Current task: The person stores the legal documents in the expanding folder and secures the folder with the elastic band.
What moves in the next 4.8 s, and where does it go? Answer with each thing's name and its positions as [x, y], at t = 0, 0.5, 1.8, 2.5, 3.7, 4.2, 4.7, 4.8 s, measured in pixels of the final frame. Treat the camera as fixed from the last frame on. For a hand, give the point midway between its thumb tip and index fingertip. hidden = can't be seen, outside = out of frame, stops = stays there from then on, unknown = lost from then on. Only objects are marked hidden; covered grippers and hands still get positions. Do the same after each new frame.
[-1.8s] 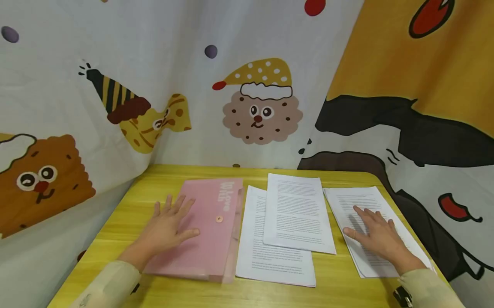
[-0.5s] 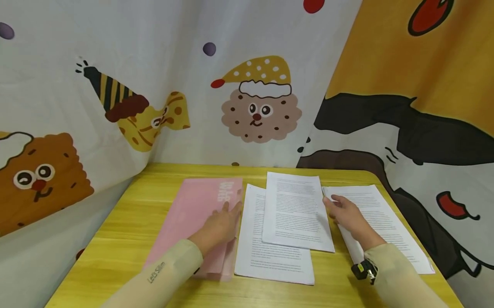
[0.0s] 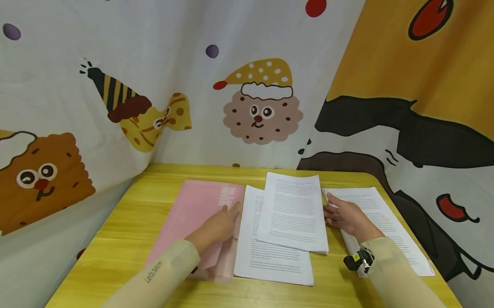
stack of printed documents: [293, 210] [292, 211] [290, 201] [288, 214] [294, 214] [302, 210] [283, 218] [280, 218]
left hand: [239, 209] [235, 203] [213, 191] [217, 191] [218, 195] stops
right hand: [331, 199] [320, 195] [313, 194] [310, 196] [315, 198] [321, 192] [297, 197] [294, 197]

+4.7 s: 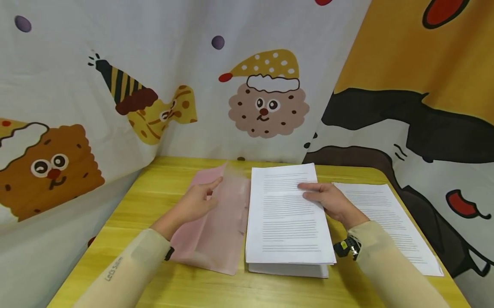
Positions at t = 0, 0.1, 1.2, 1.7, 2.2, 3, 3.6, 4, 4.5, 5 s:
pink expanding folder: [211, 219] [210, 219] [205, 222] [203, 222] [205, 220] [202, 221] [209, 222] [215, 225] [215, 225] [222, 224]
stack of printed documents: [287, 212] [284, 212] [260, 210] [248, 217] [245, 214] [234, 213] [236, 215] [240, 215] [238, 217] [246, 222]
stack of printed documents: [287, 269] [287, 269] [287, 269] [287, 269] [287, 269] [287, 269] [287, 269] [287, 269] [287, 269] [302, 233]
left hand: [220, 187] [220, 188] [224, 190] [227, 187] [222, 184] [221, 185] [228, 188] [238, 190] [234, 189] [242, 194]
right hand: [302, 191] [299, 191] [277, 192] [265, 194] [274, 206] [258, 202] [255, 209] [256, 207] [266, 203] [333, 205]

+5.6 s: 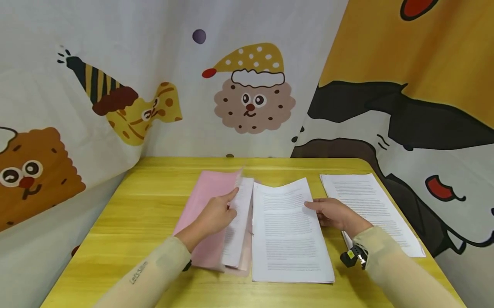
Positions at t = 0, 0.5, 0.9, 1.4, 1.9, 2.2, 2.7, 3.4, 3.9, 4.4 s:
pink expanding folder: [213, 224] [209, 220] [206, 218] [205, 218] [205, 218] [205, 219] [206, 220] [211, 220] stops
stack of printed documents: [239, 221] [227, 209] [223, 206] [225, 208] [225, 210] [227, 210] [229, 211] [233, 210] stops
stack of printed documents: [289, 229] [297, 232] [307, 224] [301, 206] [293, 202] [293, 210] [274, 212] [256, 224] [253, 223] [249, 224]
left hand: [236, 198] [216, 181] [211, 177] [213, 180] [217, 183] [218, 183] [222, 183] [227, 182] stops
right hand: [307, 207] [318, 200] [322, 200] [314, 180] [306, 177] [302, 181] [288, 188] [263, 195] [265, 202] [255, 203]

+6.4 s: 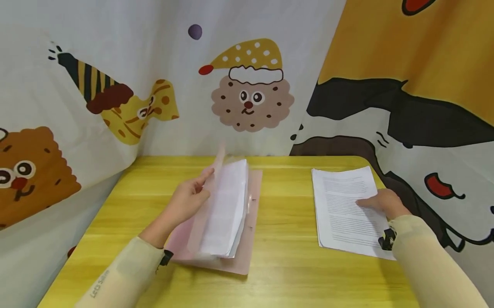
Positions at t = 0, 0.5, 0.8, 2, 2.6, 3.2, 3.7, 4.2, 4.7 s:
stack of printed documents: [348, 214] [336, 217] [322, 226] [295, 205] [296, 201] [301, 195] [296, 208] [289, 209] [289, 210]
left hand: [211, 180] [202, 178] [200, 178] [209, 182] [211, 182] [212, 181] [212, 180] [218, 179] [218, 179]

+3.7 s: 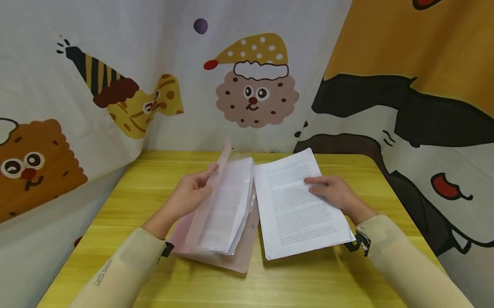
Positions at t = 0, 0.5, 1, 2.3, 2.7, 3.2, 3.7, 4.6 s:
pink expanding folder: [206, 212] [210, 211] [208, 212] [210, 215] [210, 214] [212, 214] [215, 215] [222, 214]
stack of printed documents: [228, 204] [232, 204] [229, 205] [229, 208] [229, 208] [232, 205] [234, 208] [240, 207]
stack of printed documents: [299, 205] [290, 206] [291, 208] [275, 217] [267, 222] [266, 221] [264, 222] [256, 230]
left hand: [215, 176] [222, 175] [221, 175] [222, 178] [223, 177] [225, 175] [229, 178] [233, 175]
right hand: [308, 185] [299, 186] [300, 189] [285, 205] [278, 209] [276, 208] [280, 207] [262, 204]

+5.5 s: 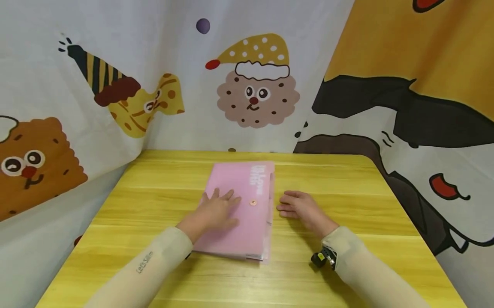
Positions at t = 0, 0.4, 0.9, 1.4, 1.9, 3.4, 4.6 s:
right hand: [286, 195] [278, 187] [268, 185] [273, 195] [287, 197] [282, 194] [256, 205]

